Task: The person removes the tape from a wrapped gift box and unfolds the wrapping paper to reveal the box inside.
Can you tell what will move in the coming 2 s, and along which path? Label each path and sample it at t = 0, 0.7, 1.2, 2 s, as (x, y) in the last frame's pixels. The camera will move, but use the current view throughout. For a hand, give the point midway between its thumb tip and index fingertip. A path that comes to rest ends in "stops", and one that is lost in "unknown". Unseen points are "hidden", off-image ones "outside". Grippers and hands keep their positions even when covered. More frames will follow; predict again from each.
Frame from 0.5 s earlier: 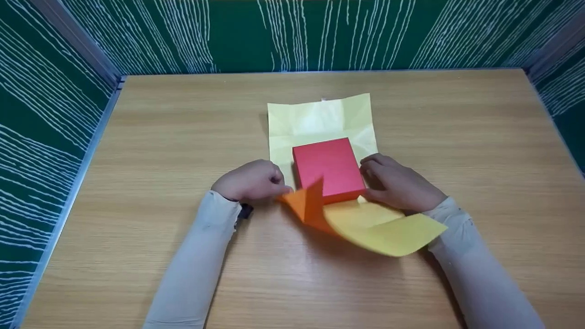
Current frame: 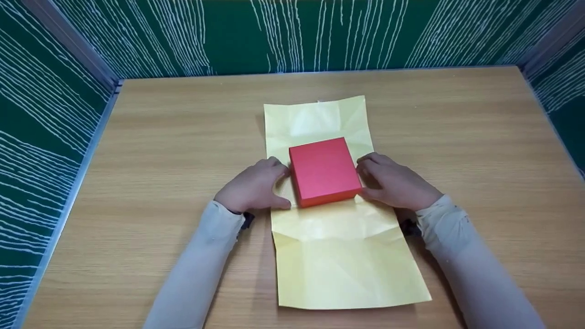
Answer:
yellow and orange wrapping paper: (333, 210) (327, 201) (329, 189) (330, 189)
red gift box: (324, 171) (323, 163) (324, 152) (326, 152)
left hand: (300, 191) (303, 189) (309, 188) (312, 190)

